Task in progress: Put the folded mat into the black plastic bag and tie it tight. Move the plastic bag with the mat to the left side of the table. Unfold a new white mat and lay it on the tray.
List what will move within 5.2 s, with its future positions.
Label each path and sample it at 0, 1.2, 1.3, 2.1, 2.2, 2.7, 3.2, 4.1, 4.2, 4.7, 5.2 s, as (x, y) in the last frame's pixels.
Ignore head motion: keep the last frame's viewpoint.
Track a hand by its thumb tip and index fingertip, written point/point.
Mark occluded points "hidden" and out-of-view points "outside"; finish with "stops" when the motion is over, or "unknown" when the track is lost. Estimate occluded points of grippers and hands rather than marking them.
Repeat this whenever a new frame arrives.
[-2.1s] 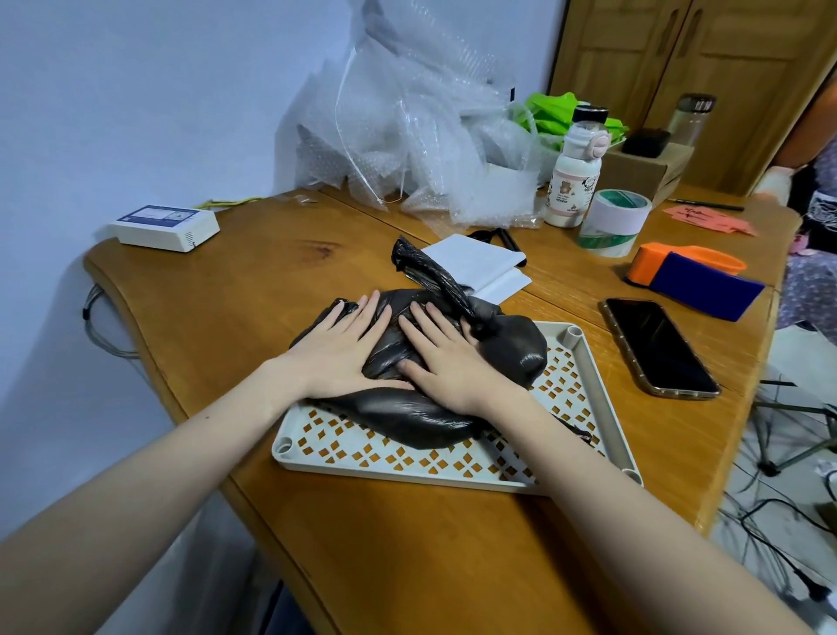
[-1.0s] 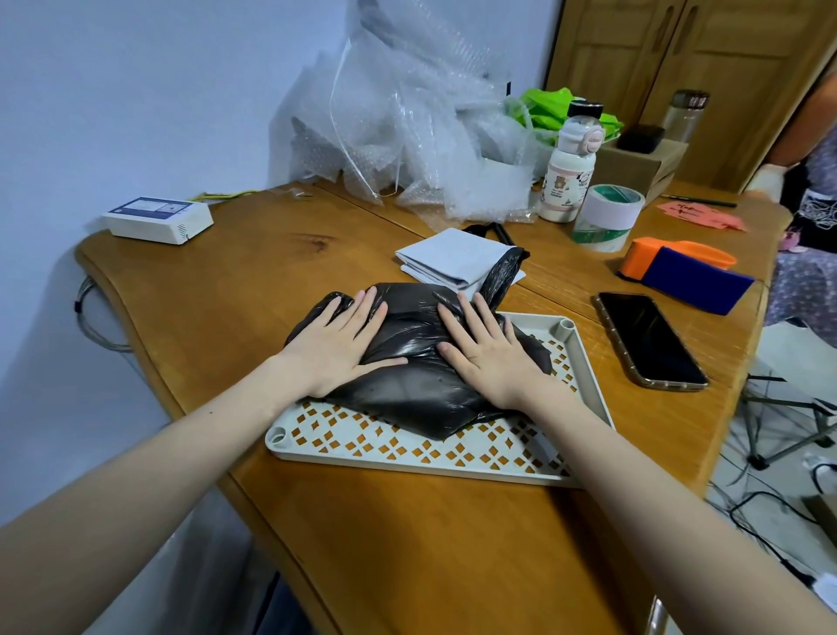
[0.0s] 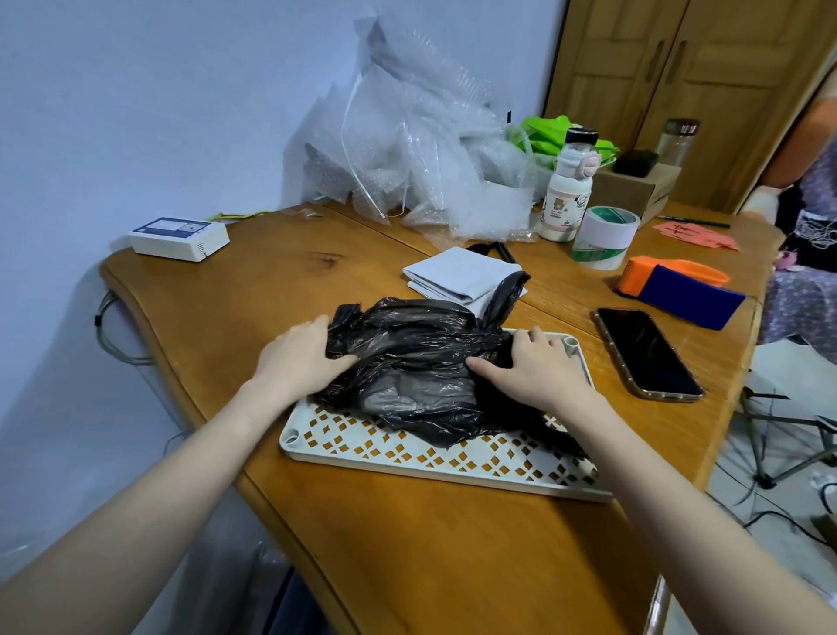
black plastic bag: (421, 367) (300, 250) (268, 241) (269, 258) (266, 256) (243, 266) stops
white mat with gray padding: (459, 274) (459, 274) (459, 274) (459, 274) (459, 274) (459, 274) (466, 269) (469, 229) (470, 211) (456, 214) (447, 310)
left hand: (361, 353)/(332, 323) (292, 274)/(266, 251) (263, 262)/(231, 248) (268, 255)/(249, 268) (266, 257)/(221, 258) (349, 236)/(314, 185) (454, 281)/(446, 248) (435, 182)/(436, 178) (419, 155)/(421, 156) (359, 79)/(372, 85) (376, 167)/(409, 192)
right hand: (466, 358)/(515, 336) (393, 268)/(415, 228) (381, 262)/(394, 223) (329, 270)/(328, 238) (330, 267)/(330, 232) (394, 240)/(391, 198) (503, 281)/(500, 248) (503, 265)/(509, 225) (504, 254)/(519, 209) (495, 204)/(540, 127) (504, 147)/(505, 209)

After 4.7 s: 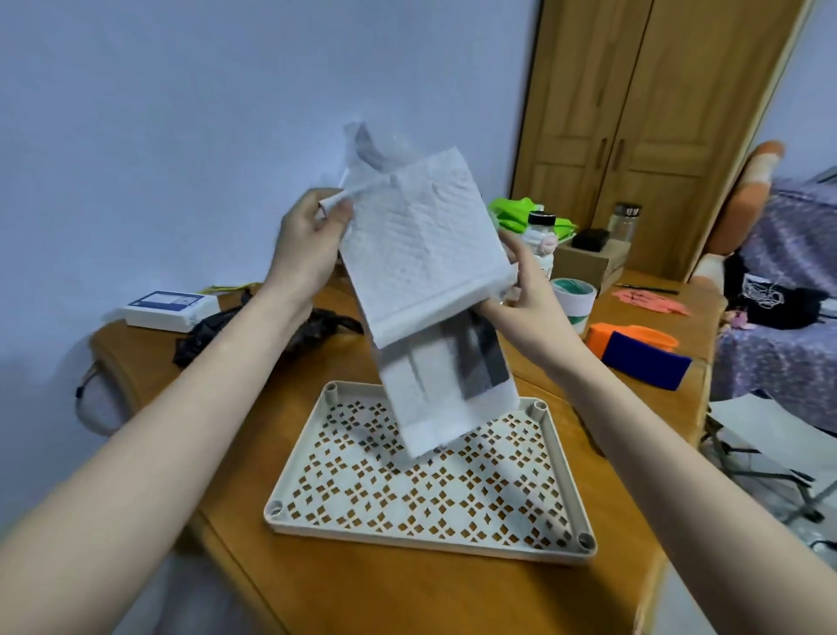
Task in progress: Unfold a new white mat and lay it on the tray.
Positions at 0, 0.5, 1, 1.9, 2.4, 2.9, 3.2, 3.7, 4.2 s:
white mat with gray padding: (429, 299) (424, 379) (435, 401) (413, 367) (422, 386) (404, 430) (399, 440) (378, 438) (373, 422)
left hand: (347, 195)/(358, 199) (360, 260)/(389, 278) (434, 309)/(415, 298) (355, 274)/(360, 265) (299, 241)/(287, 251) (341, 258)/(314, 270) (357, 289)/(321, 273) (303, 291)/(264, 266) (305, 247)/(290, 241)
right hand: (461, 290)/(495, 228) (464, 251)/(470, 294) (471, 269)/(465, 300) (468, 290)/(449, 301) (538, 293)/(541, 263) (490, 306)/(495, 319) (468, 346)/(477, 354) (554, 305)/(560, 311) (528, 261)/(532, 267)

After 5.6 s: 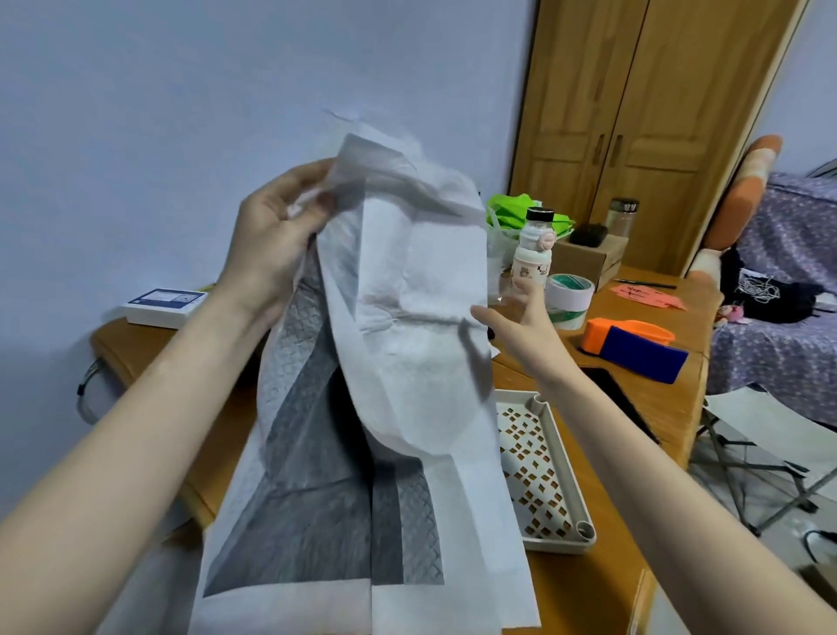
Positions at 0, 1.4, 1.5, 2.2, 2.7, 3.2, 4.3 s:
white mat with gray padding: (373, 393) (441, 372) (429, 364) (425, 384) (434, 409) (402, 429) (409, 451)
left hand: (341, 200)/(344, 171) (312, 164)/(315, 166) (307, 146)/(310, 156) (308, 174)/(286, 177) (351, 294)/(355, 300) (327, 299)/(337, 302) unknown
right hand: (468, 307)/(508, 276) (517, 200)/(525, 196) (528, 205)/(530, 210) (530, 238)/(553, 213) (523, 267)/(548, 258) (496, 387)/(490, 372) (533, 363)/(517, 355)

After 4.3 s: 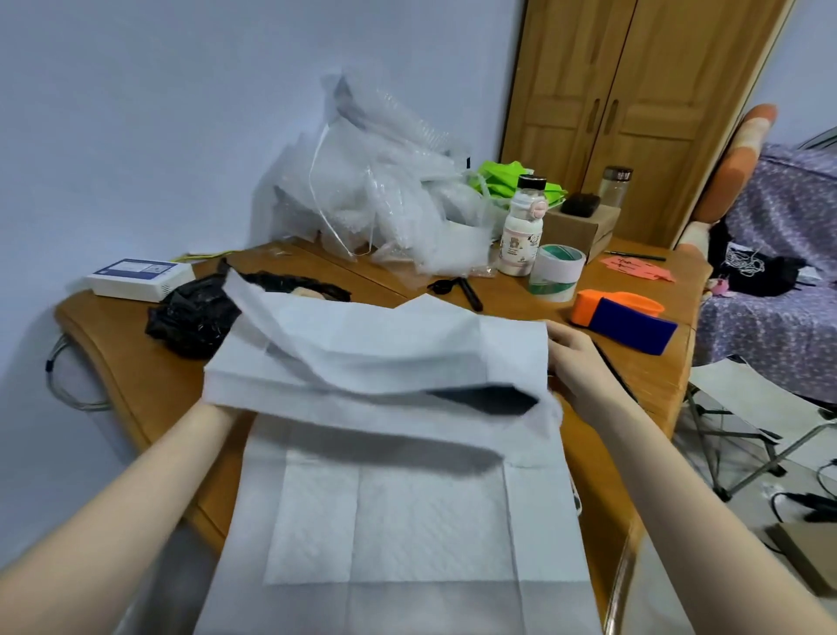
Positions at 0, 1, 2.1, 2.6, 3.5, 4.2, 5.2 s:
white mat with gray padding: (392, 426) (408, 410) (396, 393) (367, 394) (376, 391) (401, 412) (412, 391)
right hand: (522, 335)/(505, 327) (536, 319)/(515, 324) (500, 364)/(512, 326) (479, 371)/(464, 356) (498, 365)/(476, 340) (505, 403)/(481, 376) (490, 306)/(502, 315)

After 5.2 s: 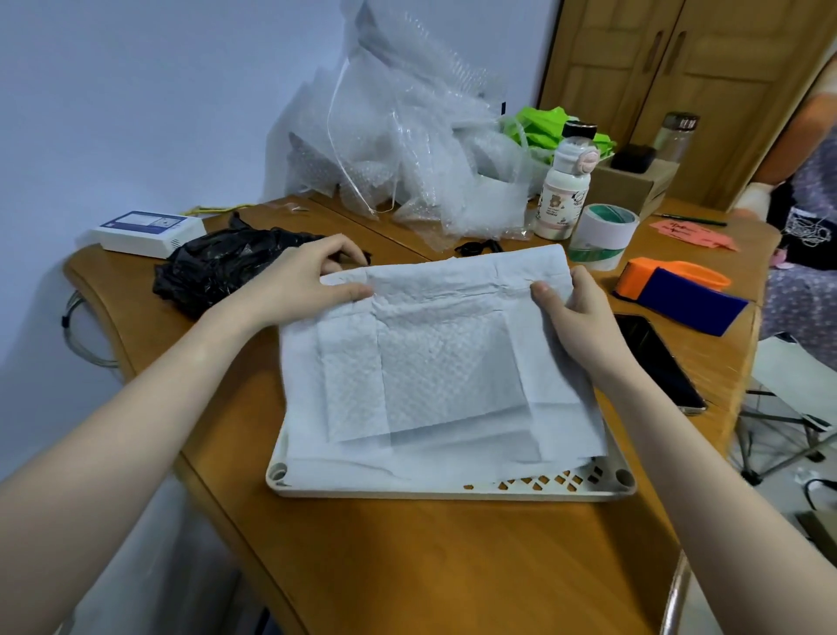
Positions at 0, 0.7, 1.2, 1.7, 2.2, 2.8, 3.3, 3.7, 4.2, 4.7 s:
white mat with gray padding: (438, 369) (444, 398) (440, 407) (435, 395) stops
white perforated plastic tray: (445, 414) (446, 408) (442, 409) (439, 398) stops
left hand: (376, 289)/(370, 267) (363, 322)/(358, 308) (350, 334)/(357, 338) (330, 344)/(356, 321) (444, 378)/(442, 346) (427, 386)/(400, 335) (414, 380)/(388, 330) (410, 376)/(390, 329) (407, 371)/(388, 324) (408, 366)/(378, 309)
right hand: (532, 276)/(544, 286) (558, 350)/(551, 336) (544, 368)/(537, 357) (547, 367)/(539, 355) (452, 385)/(453, 344) (459, 386)/(465, 342) (460, 385)/(477, 339) (459, 385)/(475, 340) (459, 383)/(482, 337) (472, 368)/(491, 326)

